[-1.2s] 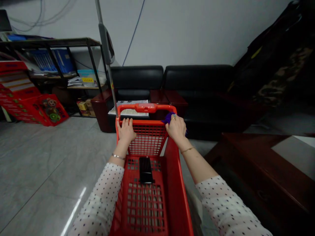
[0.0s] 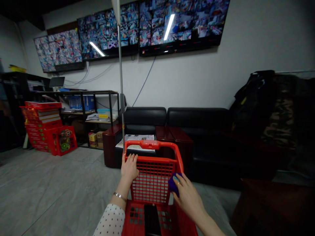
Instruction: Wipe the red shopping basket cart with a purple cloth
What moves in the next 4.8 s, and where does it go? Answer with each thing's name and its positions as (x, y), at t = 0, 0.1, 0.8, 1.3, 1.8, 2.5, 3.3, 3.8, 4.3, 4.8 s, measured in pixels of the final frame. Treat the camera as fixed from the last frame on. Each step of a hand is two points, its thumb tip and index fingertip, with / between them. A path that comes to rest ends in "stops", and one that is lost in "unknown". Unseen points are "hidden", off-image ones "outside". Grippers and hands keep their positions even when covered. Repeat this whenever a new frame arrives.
purple cloth: (173, 185) (174, 206) (165, 160) (155, 157) (146, 156) (155, 156) (154, 155) (138, 158) (143, 157) (142, 155)
left hand: (137, 168)/(138, 155) (137, 168)/(137, 155) (138, 160)/(137, 154) (138, 160)/(138, 154) (138, 161)/(138, 153) (137, 163)/(137, 153) (133, 172)/(128, 156) (129, 181)/(123, 162) (132, 181)/(130, 160) (132, 180)/(129, 160)
right hand: (175, 191)/(172, 179) (180, 213)/(172, 199) (149, 155)/(150, 153) (148, 156)/(151, 154) (146, 156)/(147, 154) (156, 154)/(158, 154) (156, 155)/(157, 151) (127, 157)/(129, 154) (141, 156)/(143, 155) (138, 163)/(136, 159)

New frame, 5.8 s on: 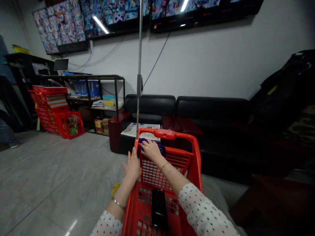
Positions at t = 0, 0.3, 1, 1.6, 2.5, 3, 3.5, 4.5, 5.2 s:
purple cloth: (154, 146) (155, 146) (152, 146) (157, 147) (173, 148) (164, 147) (156, 145) stops
left hand: (138, 169)/(135, 148) (139, 169)/(136, 149) (138, 169)/(136, 148) (139, 169)/(137, 147) (140, 170)/(134, 150) (135, 188)/(134, 163) stops
right hand: (141, 148)/(141, 146) (147, 152)/(147, 150) (143, 150)/(142, 144) (148, 145)/(150, 143) (171, 149)/(174, 147) (161, 146)/(163, 146) (142, 145)/(141, 142) stops

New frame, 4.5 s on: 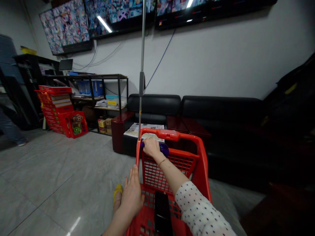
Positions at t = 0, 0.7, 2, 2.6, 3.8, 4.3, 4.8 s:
purple cloth: (160, 148) (160, 149) (155, 146) (164, 149) (181, 152) (179, 150) (144, 138)
left hand: (139, 196)/(137, 168) (139, 196)/(136, 168) (140, 194)/(138, 167) (138, 194)/(138, 167) (139, 189)/(136, 165) (139, 199)/(133, 171) (137, 202)/(134, 172)
right hand: (146, 146)/(143, 144) (145, 148)/(144, 144) (149, 143)/(148, 141) (145, 147)/(147, 144) (180, 151)/(183, 150) (180, 149)/(182, 150) (141, 133)/(144, 136)

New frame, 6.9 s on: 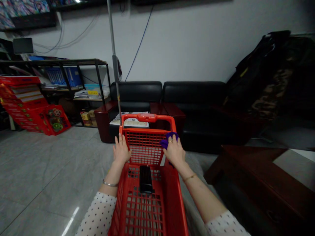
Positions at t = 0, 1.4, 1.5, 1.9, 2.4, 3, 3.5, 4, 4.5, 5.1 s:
purple cloth: (168, 140) (166, 155) (168, 145) (164, 170) (165, 150) (170, 134) (164, 138) (144, 127) stops
red shopping basket cart: (146, 168) (147, 169) (147, 169) (145, 171) (146, 172) (146, 167) (145, 160) stops
left hand: (130, 150)/(124, 135) (126, 153)/(123, 134) (126, 153)/(123, 135) (123, 153)/(121, 135) (124, 153)/(122, 135) (124, 154)/(121, 136) (136, 137)/(132, 124) (133, 137)/(133, 127) (133, 138)/(133, 127) (135, 139)/(134, 126)
right hand: (165, 148)/(169, 137) (168, 158)/(169, 145) (169, 147)/(172, 136) (166, 176)/(165, 164) (166, 153)/(165, 146) (170, 134)/(170, 129) (166, 140)/(164, 132) (145, 129)/(146, 126) (145, 128)/(147, 126) (143, 131)/(145, 125)

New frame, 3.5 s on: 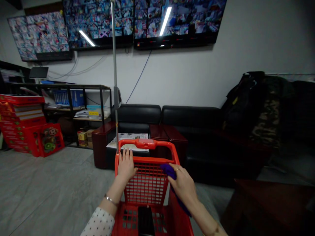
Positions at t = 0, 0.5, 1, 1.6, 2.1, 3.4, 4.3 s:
purple cloth: (169, 172) (144, 156) (145, 155) (144, 156) (155, 144) (152, 156) (147, 158)
left hand: (135, 168)/(132, 151) (131, 167)/(133, 154) (132, 169)/(132, 154) (133, 170)/(134, 154) (135, 170)/(134, 154) (136, 170)/(134, 154) (137, 160)/(134, 153)
right hand: (171, 175)/(168, 164) (146, 158)/(146, 155) (146, 157)/(148, 154) (144, 161)/(146, 153) (158, 142)/(160, 138) (151, 154)/(153, 152) (148, 158)/(147, 155)

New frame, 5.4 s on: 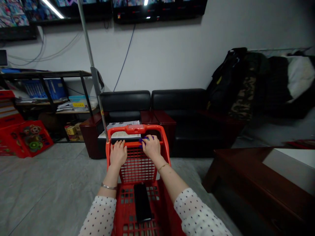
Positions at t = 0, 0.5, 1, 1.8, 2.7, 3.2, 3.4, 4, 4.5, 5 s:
purple cloth: (144, 140) (147, 140) (162, 134) (164, 148) (161, 144) (159, 141) (162, 159) (162, 156) (166, 157) (172, 207)
left hand: (126, 146)/(125, 140) (126, 146)/(125, 141) (127, 147)/(125, 141) (130, 149)/(128, 141) stops
right hand: (143, 142)/(142, 141) (148, 142)/(147, 143) (159, 140)/(159, 139) (162, 145)/(161, 144) (161, 144)/(160, 139) (160, 140)/(159, 134) (163, 162)/(160, 153) (163, 159)/(159, 151) (168, 147)/(163, 141) (177, 218)/(165, 196)

